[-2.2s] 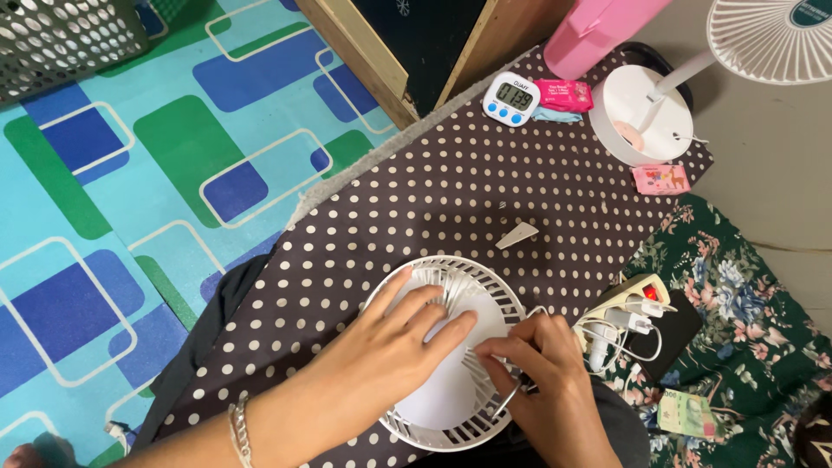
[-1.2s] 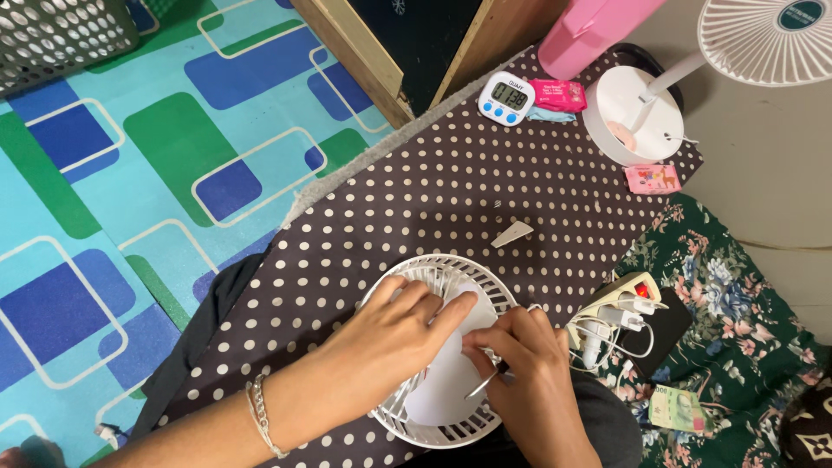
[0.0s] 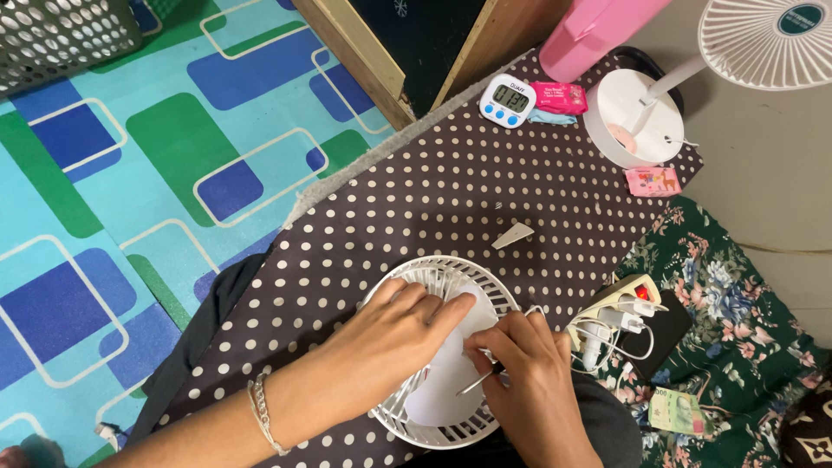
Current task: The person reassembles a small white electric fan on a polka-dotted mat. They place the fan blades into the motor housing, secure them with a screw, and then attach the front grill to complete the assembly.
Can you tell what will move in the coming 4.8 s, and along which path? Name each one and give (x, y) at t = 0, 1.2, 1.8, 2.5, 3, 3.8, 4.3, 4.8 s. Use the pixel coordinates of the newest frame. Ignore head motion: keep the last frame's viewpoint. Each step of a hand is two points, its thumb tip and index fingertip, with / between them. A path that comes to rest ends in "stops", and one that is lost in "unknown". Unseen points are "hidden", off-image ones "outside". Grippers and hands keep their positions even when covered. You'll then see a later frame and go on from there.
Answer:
small screwdriver with black handle: (487, 374) (548, 374) (524, 356) (493, 339) (493, 336) (508, 328) (502, 331) (491, 335)
left hand: (410, 342)/(466, 294) (405, 343)/(467, 290) (419, 357)/(466, 285) stops
right hand: (476, 361)/(474, 345) (547, 384)/(541, 355) (505, 363)/(515, 343) (478, 354)/(487, 334) (477, 350)/(492, 332) (486, 331)/(509, 317) (500, 342)/(503, 323) (494, 345)/(505, 334)

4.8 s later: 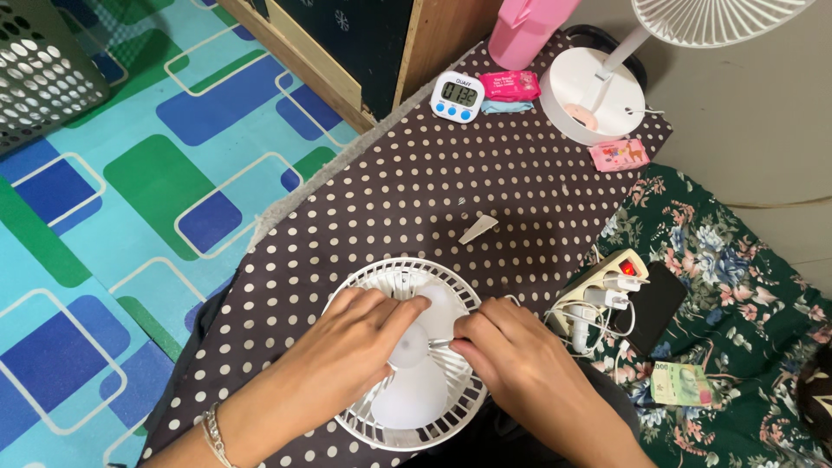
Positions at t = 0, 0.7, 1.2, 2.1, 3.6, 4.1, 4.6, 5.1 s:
small screwdriver with black handle: (451, 342) (454, 341) (460, 339) hidden (445, 352) (437, 348) (444, 348) (439, 356)
left hand: (387, 374)/(423, 299) (383, 374)/(420, 302) (382, 375)/(420, 303) (373, 372)/(421, 310) (450, 371)/(449, 343) (443, 366)/(440, 344) (450, 365)/(441, 341) (402, 360)/(430, 320)
right hand: (456, 352)/(465, 339) (456, 359)/(461, 337) (444, 350)/(474, 333) (429, 354)/(450, 341) (453, 380)/(460, 359) (450, 381)/(450, 347) (438, 365)/(465, 346) (482, 402)/(461, 370)

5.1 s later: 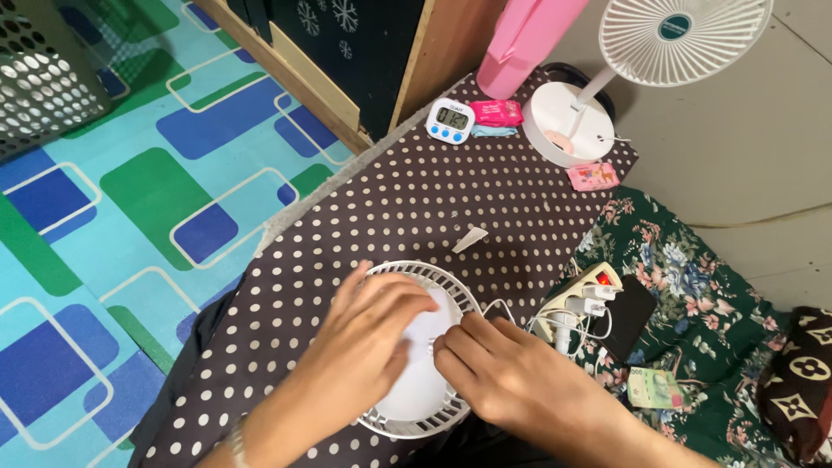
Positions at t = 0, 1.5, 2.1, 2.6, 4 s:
left hand: (401, 351)/(427, 313) (383, 346)/(412, 314) (385, 355)/(408, 306) (378, 342)/(410, 309) (389, 359)/(412, 317)
right hand: (474, 386)/(455, 356) (461, 364)/(450, 348) (461, 355)/(438, 326) (461, 346)/(452, 332) (459, 353)/(449, 341)

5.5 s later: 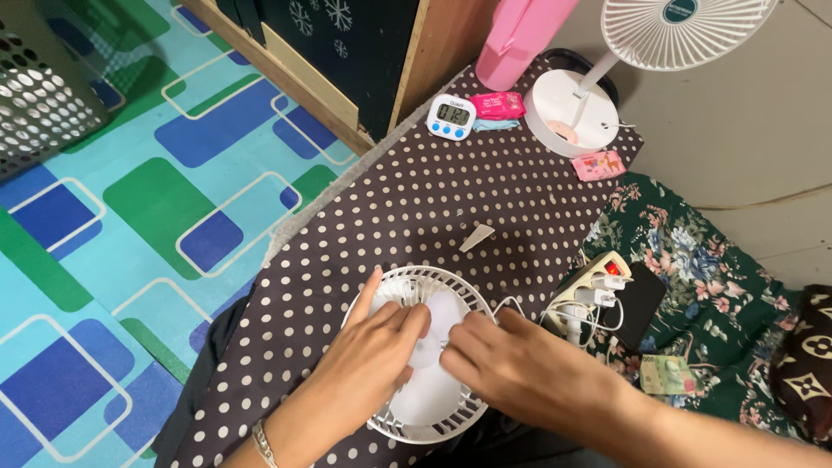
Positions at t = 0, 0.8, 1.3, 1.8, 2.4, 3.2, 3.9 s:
right hand: (483, 369)/(477, 354) (485, 359)/(474, 341) (491, 382)/(478, 361) (467, 362)/(469, 346) (489, 373)/(477, 357) (464, 355)/(467, 346) (477, 358)/(468, 342)

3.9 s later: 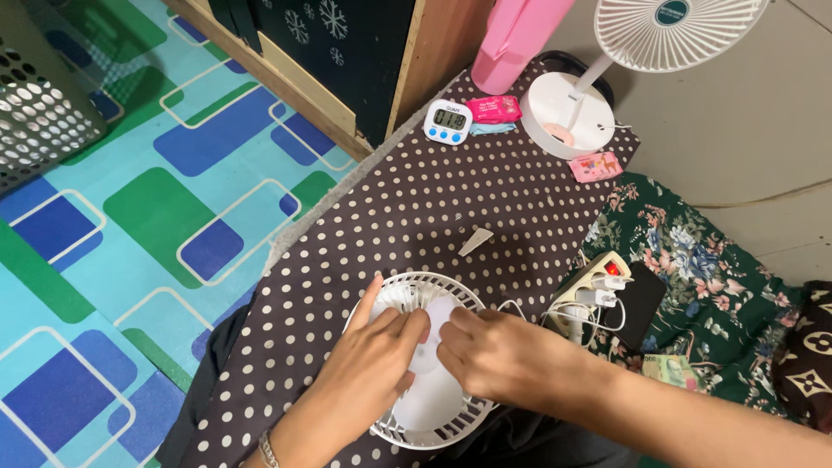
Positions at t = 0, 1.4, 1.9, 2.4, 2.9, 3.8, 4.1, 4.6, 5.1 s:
right hand: (476, 362)/(467, 346) (456, 355)/(468, 349) (469, 370)/(461, 353) (451, 358)/(476, 358) (460, 386)/(461, 360) (475, 349)/(476, 331) (498, 375)/(488, 358) (490, 375)/(485, 361) (484, 380)/(484, 366)

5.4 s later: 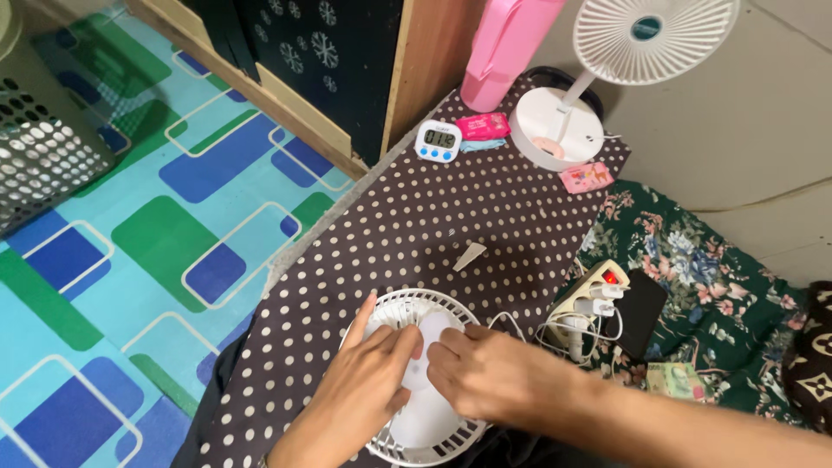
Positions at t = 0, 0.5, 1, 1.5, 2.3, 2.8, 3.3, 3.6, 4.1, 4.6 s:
small screwdriver with black handle: (443, 367) (443, 365) hidden hidden (447, 360) (452, 358) (458, 356) (455, 362) (445, 361) (442, 358)
right hand: (468, 387)/(460, 371) (451, 371)/(460, 354) (461, 383)/(467, 375) (474, 377)/(471, 364) (458, 366)/(475, 361) (464, 393)/(464, 381) (461, 360)/(480, 357) (495, 390)/(485, 374) (476, 383)/(480, 374) (450, 369)/(465, 365)

